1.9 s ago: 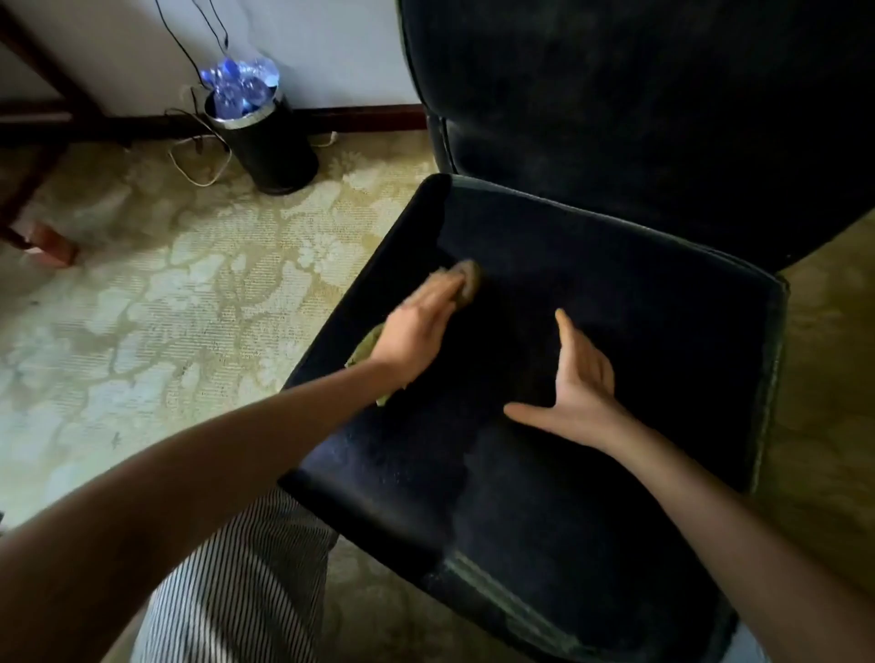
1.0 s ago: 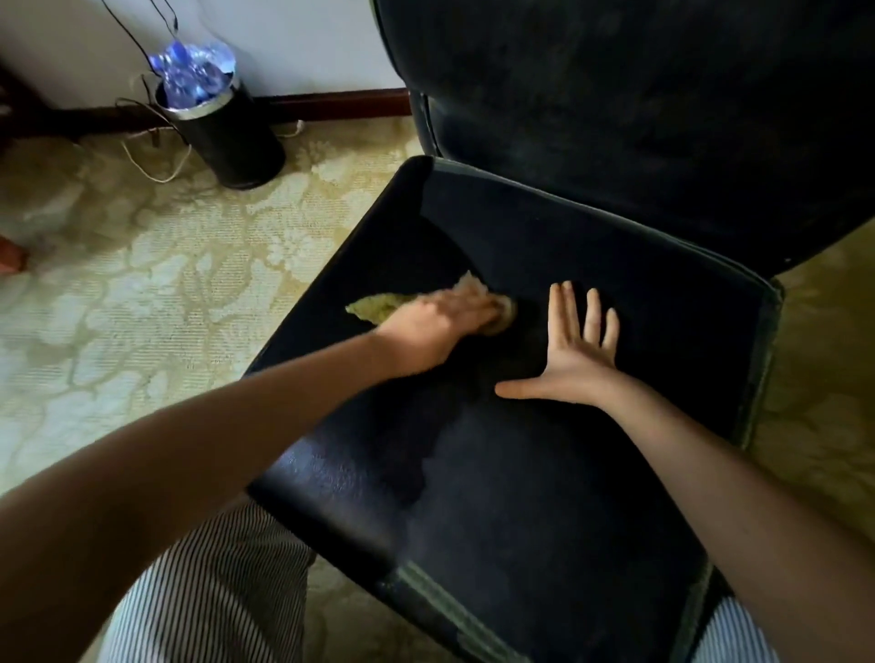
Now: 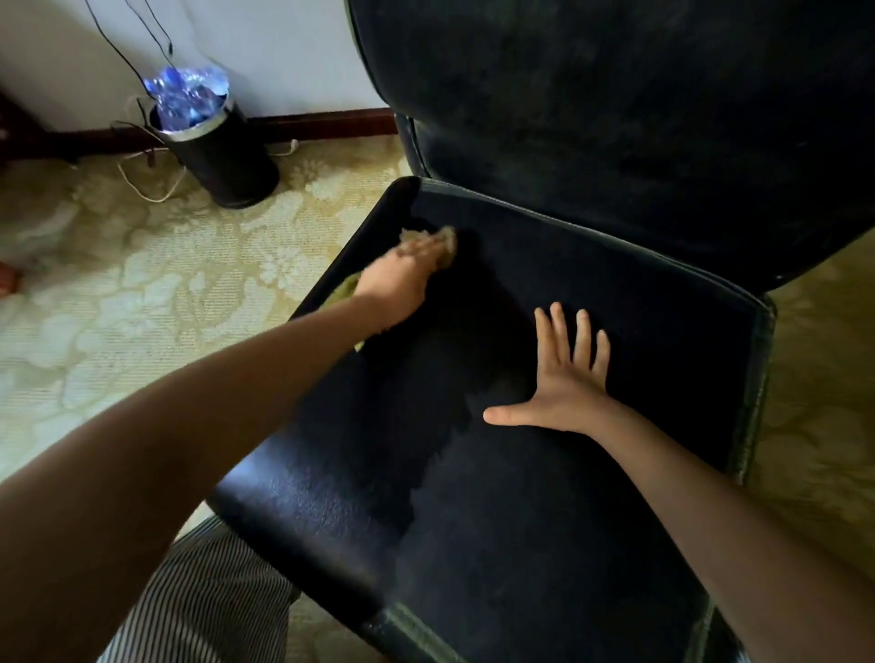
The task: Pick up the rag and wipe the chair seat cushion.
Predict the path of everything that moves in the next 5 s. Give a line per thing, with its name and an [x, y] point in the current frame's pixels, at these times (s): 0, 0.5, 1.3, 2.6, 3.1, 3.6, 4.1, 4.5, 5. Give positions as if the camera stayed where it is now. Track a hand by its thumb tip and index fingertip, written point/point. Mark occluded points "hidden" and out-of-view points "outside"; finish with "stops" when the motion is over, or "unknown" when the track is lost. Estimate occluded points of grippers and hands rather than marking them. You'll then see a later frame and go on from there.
olive green rag: [390, 273] [422, 311] [396, 254] [465, 256] [397, 252] [406, 235] [385, 245] [419, 247] [428, 258]
left hand: [418, 266]/[444, 231] [484, 307]/[507, 270] [412, 210]/[417, 184] [527, 246]/[542, 210] [408, 212]/[412, 188] [424, 195]/[437, 191] [405, 189]/[402, 185] [440, 202]/[437, 191] [444, 214]/[455, 185]
right hand: [478, 415]/[538, 306] [476, 418]/[541, 308] [474, 416]/[535, 309] [543, 309]/[588, 256] [542, 306]/[584, 251] [539, 305]/[581, 250] [539, 299]/[577, 247] [544, 302]/[576, 249] [546, 302]/[574, 247]

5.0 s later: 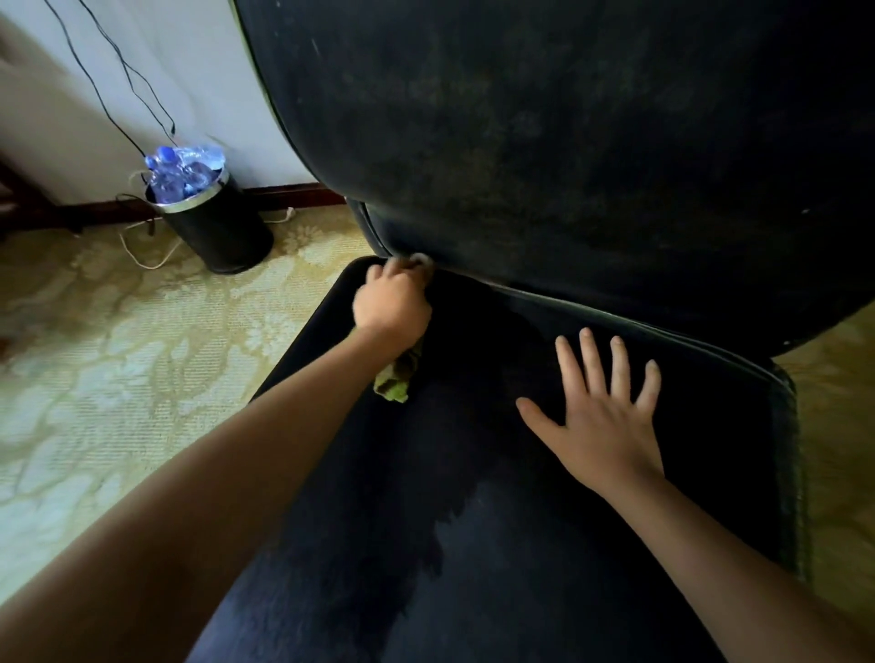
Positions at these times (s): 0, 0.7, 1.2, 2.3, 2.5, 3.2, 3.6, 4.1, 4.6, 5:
olive green rag: [399, 339] [477, 339] [425, 345] [447, 355] [491, 344] [482, 372] [460, 454] [506, 380] [370, 469] [457, 471]
left hand: [415, 291]/[428, 259] [532, 315]/[544, 301] [457, 304]/[459, 283] [501, 315]/[506, 295] [564, 331]/[579, 306] [551, 348]/[563, 322] [543, 435]/[576, 390] [582, 374]/[606, 339] [437, 424]/[456, 392] [528, 450]/[547, 411]
right hand: [527, 401]/[560, 330] [511, 409]/[573, 329] [533, 390]/[572, 327] [564, 372]/[600, 328] [587, 381]/[612, 317] [572, 497]/[638, 390] [558, 527]/[654, 385] [551, 514]/[661, 384] [576, 507]/[658, 394] [533, 649]/[618, 485]

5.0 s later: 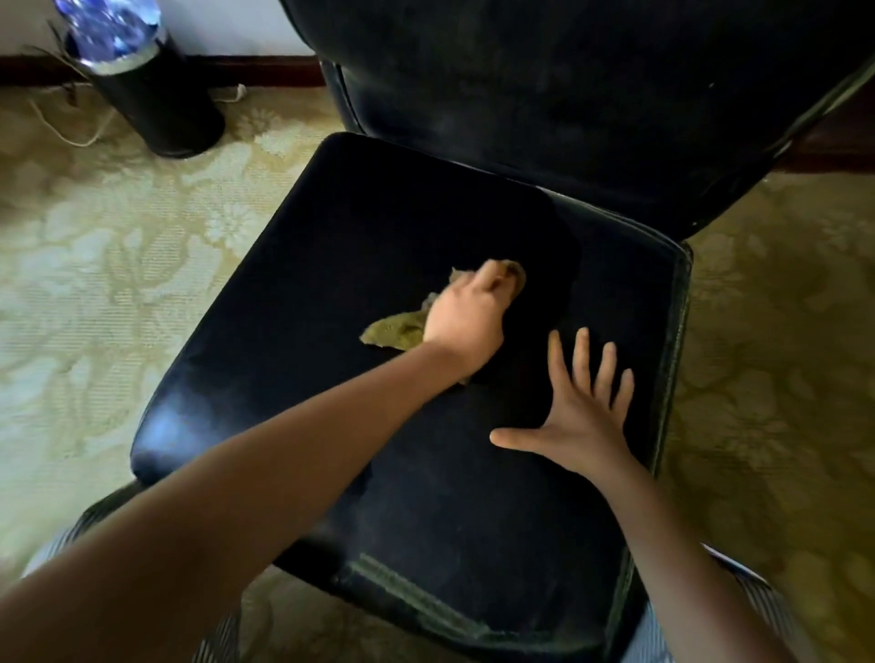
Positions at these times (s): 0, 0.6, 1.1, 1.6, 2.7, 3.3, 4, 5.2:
olive green rag: [432, 317] [320, 337] [445, 349] [282, 376] [331, 392] [266, 489] [349, 557] [270, 523]
left hand: [490, 299]/[507, 271] [380, 306]/[393, 265] [511, 347]/[546, 316] [335, 346]/[364, 311] [397, 365]/[416, 324] [319, 479]/[358, 439] [406, 573]/[443, 520] [273, 529]/[281, 485]
right hand: [484, 429]/[555, 324] [482, 433]/[553, 325] [484, 433]/[565, 326] [478, 474]/[527, 368] [443, 528]/[524, 404] [450, 615]/[504, 458] [409, 659]/[479, 489] [359, 635]/[449, 487]

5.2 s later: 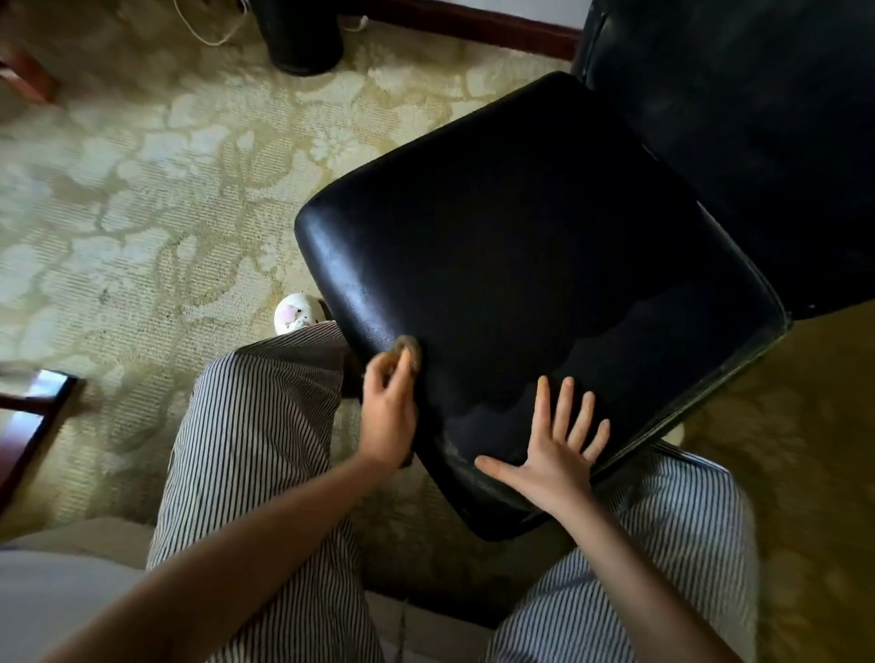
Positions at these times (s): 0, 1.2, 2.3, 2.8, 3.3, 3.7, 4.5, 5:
olive green rag: [402, 369] [381, 315] [364, 307] [409, 352] [374, 335] [435, 292] [488, 280] [493, 316]
black swivel chair: [561, 267] [560, 265] [556, 259] [557, 258] [560, 263] [570, 270] [585, 271] [585, 276]
left hand: [408, 371]/[411, 346] [378, 325]/[390, 305] [362, 327]/[370, 298] [462, 374]/[483, 331] [443, 332]/[444, 312] [499, 308]/[510, 297] [557, 293]/[568, 282] [544, 344]/[572, 343]
right hand: [466, 455]/[548, 373] [410, 425]/[493, 357] [475, 383]/[509, 312] [473, 383]/[509, 312] [461, 376]/[518, 306] [522, 408]/[621, 344] [526, 409]/[624, 347] [534, 412]/[630, 347]

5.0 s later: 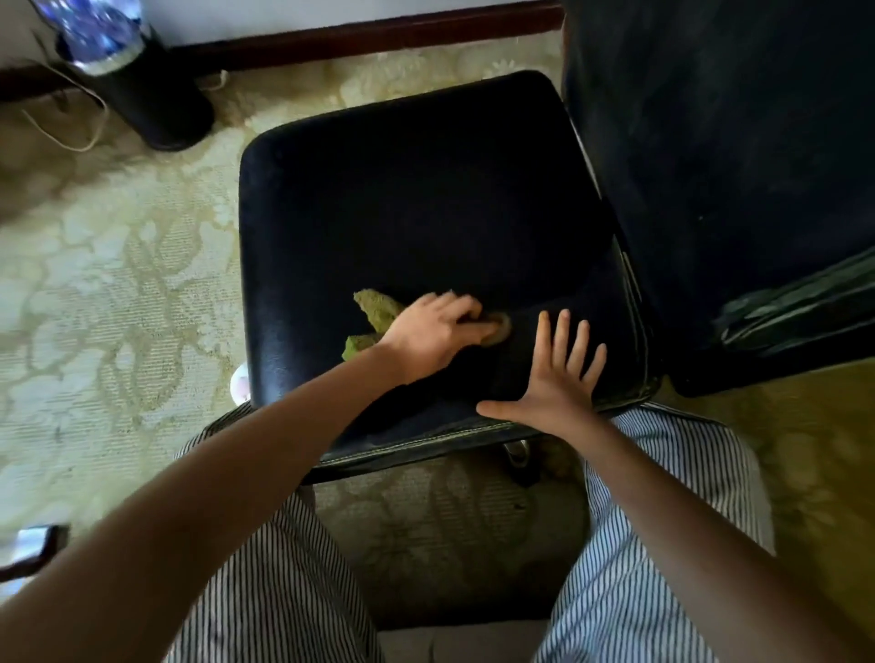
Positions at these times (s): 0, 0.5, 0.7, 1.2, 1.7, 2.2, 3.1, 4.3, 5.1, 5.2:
olive green rag: [403, 328] [434, 356] [449, 342] [473, 328] [499, 274] [501, 312] [522, 234] [537, 242] [539, 278] [545, 294]
left hand: [462, 338]/[488, 327] [497, 390]/[514, 380] [524, 382]/[519, 372] [551, 352]/[542, 339] [574, 260]/[575, 256] [577, 342]/[570, 345] [593, 228]/[608, 220] [610, 230]/[612, 226] [623, 271]/[629, 263] [630, 295]/[642, 287]
right hand: [471, 408]/[543, 311] [521, 407]/[611, 325] [522, 406]/[611, 324] [521, 406]/[610, 323] [525, 404]/[611, 319] [547, 391]/[617, 320] [560, 377]/[634, 318] [557, 379]/[635, 317] [590, 397]/[645, 342] [591, 399]/[642, 342]

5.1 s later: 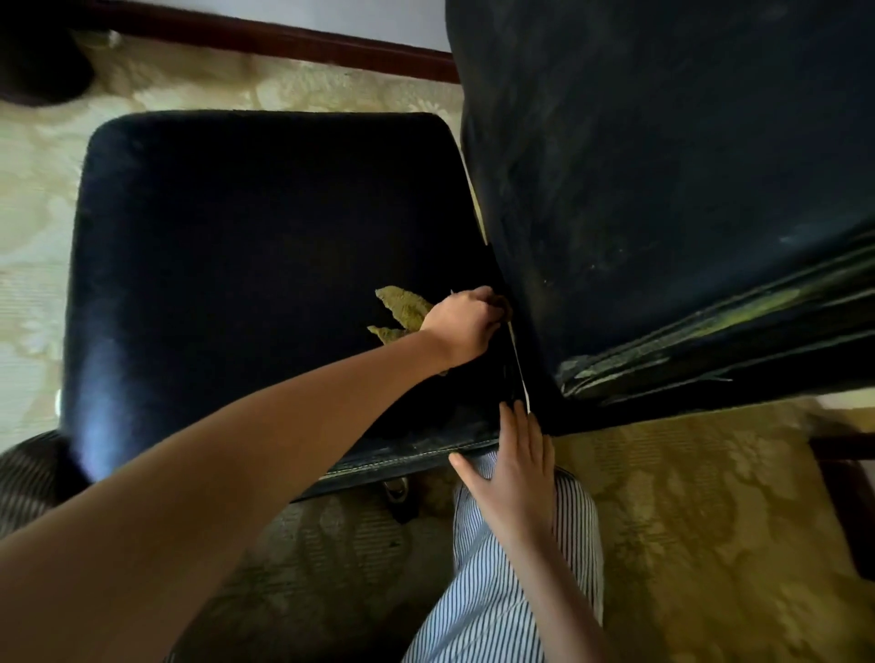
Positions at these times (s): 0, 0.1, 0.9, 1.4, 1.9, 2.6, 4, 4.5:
olive green rag: [421, 317] [425, 334] [432, 360] [432, 371] [439, 379] [434, 382] [343, 398] [223, 424]
black swivel chair: [342, 280] [340, 282] [353, 285] [361, 290] [366, 286] [364, 286] [355, 290] [351, 290]
left hand: [497, 320]/[504, 313] [501, 344]/[513, 337] [510, 372]/[522, 369] [512, 403]/[522, 402] [484, 434]/[511, 440] [513, 429]/[514, 433] [427, 410]/[433, 401] [312, 438]/[328, 428]
right hand: [453, 442]/[509, 390] [454, 444]/[506, 390] [513, 471]/[519, 434] [532, 491]/[561, 419] [532, 481]/[564, 408] [525, 479]/[536, 413] [485, 483]/[481, 417] [468, 476]/[460, 414]

